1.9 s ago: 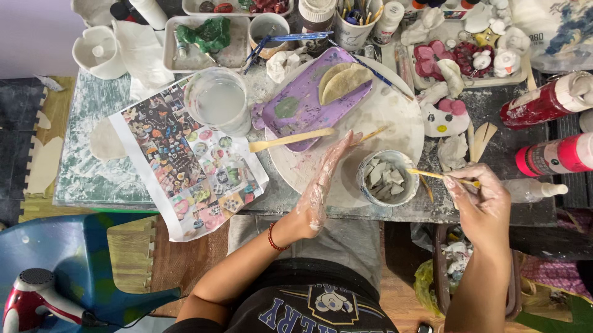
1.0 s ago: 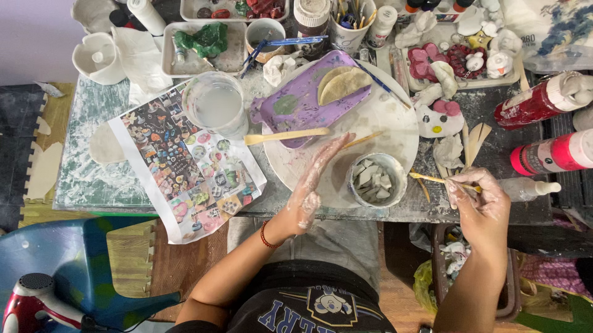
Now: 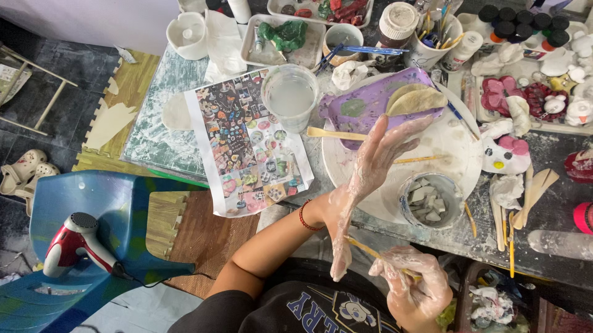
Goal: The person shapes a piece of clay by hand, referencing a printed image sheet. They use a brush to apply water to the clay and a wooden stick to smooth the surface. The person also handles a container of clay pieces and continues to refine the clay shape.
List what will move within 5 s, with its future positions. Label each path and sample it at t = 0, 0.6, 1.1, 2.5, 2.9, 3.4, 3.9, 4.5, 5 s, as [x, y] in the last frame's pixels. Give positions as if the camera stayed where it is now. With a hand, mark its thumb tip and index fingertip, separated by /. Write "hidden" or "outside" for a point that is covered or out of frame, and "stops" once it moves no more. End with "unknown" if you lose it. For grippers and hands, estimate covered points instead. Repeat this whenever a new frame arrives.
thin wooden sculpting stick: [382, 258] [390, 269] [408, 264] [500, 223] [472, 218] [492, 225] [381, 231] [377, 250] [465, 247]
round cup of gray clay pieces: [430, 201] [430, 201] [430, 201] [430, 201] [414, 199] stops
left hand: [340, 241]/[381, 120] [347, 267]/[372, 115] [388, 230]/[361, 106] [393, 167]/[430, 135] [386, 164]/[431, 136] [368, 148]/[418, 125] [318, 221]/[375, 112] [336, 228]/[348, 111] [370, 177]/[388, 119]
right hand: [391, 265]/[394, 261] [400, 280]/[404, 271] [419, 271]/[422, 266] [511, 234]/[516, 227] [475, 225]/[475, 216] [501, 232]/[499, 225] [387, 244]/[396, 233] [381, 259]/[392, 252] [467, 256]/[472, 246]

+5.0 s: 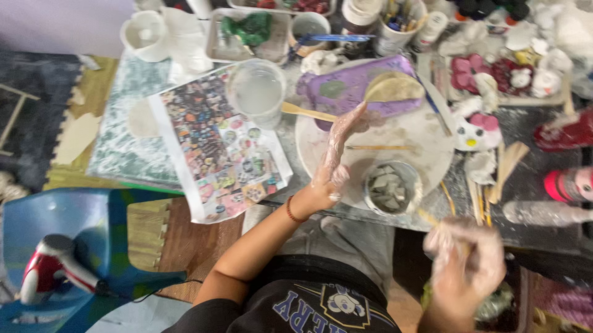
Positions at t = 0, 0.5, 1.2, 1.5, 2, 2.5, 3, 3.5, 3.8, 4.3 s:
thin wooden sculpting stick: [443, 230] [444, 212] [443, 213] [445, 216] [377, 236] [352, 231] [358, 243] [370, 252] [398, 219] [390, 217]
left hand: [345, 172]/[358, 111] [366, 173]/[395, 141] [356, 170]/[394, 138] [352, 168]/[391, 137] [270, 199]/[356, 104] [300, 232]/[351, 111] [314, 236]/[346, 113] [342, 215]/[340, 105] [345, 187]/[363, 120] [356, 189]/[373, 126]
right hand: [445, 240]/[450, 229] [450, 222]/[456, 216] [452, 219]/[448, 215] [456, 224]/[456, 221] [384, 244]/[386, 233] [362, 240]/[364, 229] [365, 250]/[367, 239] [380, 259]/[380, 246] [408, 231]/[411, 223] [394, 223]/[406, 219]

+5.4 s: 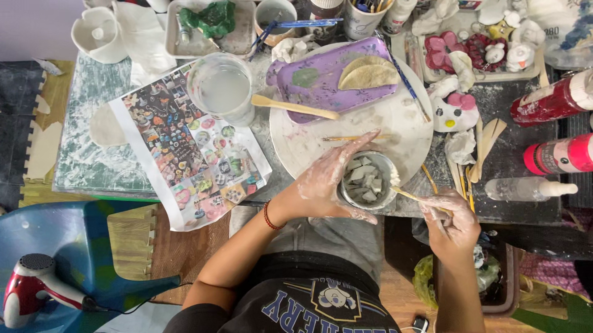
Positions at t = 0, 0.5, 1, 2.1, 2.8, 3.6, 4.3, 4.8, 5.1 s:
thin wooden sculpting stick: [423, 202] [426, 207] [449, 190] [425, 149] [437, 183] [402, 139] stops
folded taco-shaped clay piece: [368, 74] [368, 74] [368, 74] [401, 114] [426, 144] [416, 160] stops
left hand: [372, 225]/[372, 132] [369, 226]/[369, 134] [372, 117]/[367, 59] [376, 135]/[372, 113] [385, 169]/[400, 136] [395, 185]/[417, 151] [386, 176]/[426, 134] [387, 184]/[423, 137] [383, 182]/[410, 144]
right hand: [425, 207]/[430, 202] [429, 212]/[436, 208] [452, 197]/[455, 191] [429, 156]/[463, 111] [417, 157]/[421, 118] [410, 160]/[420, 147] [408, 153]/[418, 149] stops

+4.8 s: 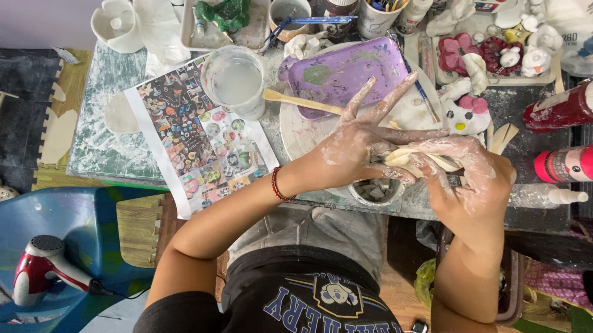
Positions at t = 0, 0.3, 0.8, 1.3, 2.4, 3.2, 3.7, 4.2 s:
thin wooden sculpting stick: [408, 135] [408, 135] [408, 135] [408, 135] [408, 135] [408, 135] [478, 157] [471, 205]
folded taco-shaped clay piece: [419, 160] [419, 161] [421, 161] [427, 161] [520, 136] [367, 77] stops
left hand: [394, 185]/[432, 138] [389, 183]/[418, 145] [387, 183]/[406, 151] [389, 180]/[410, 149] [381, 182]/[394, 179] [359, 152]/[389, 156] [348, 137]/[396, 119] [366, 156]/[384, 106]
right hand: [417, 151]/[431, 146] [418, 154]/[431, 148] [420, 152]/[434, 146] [431, 150]/[450, 150] [511, 125]/[516, 121] [416, 130]/[424, 114] [463, 158]/[475, 155] [456, 209]/[471, 201]

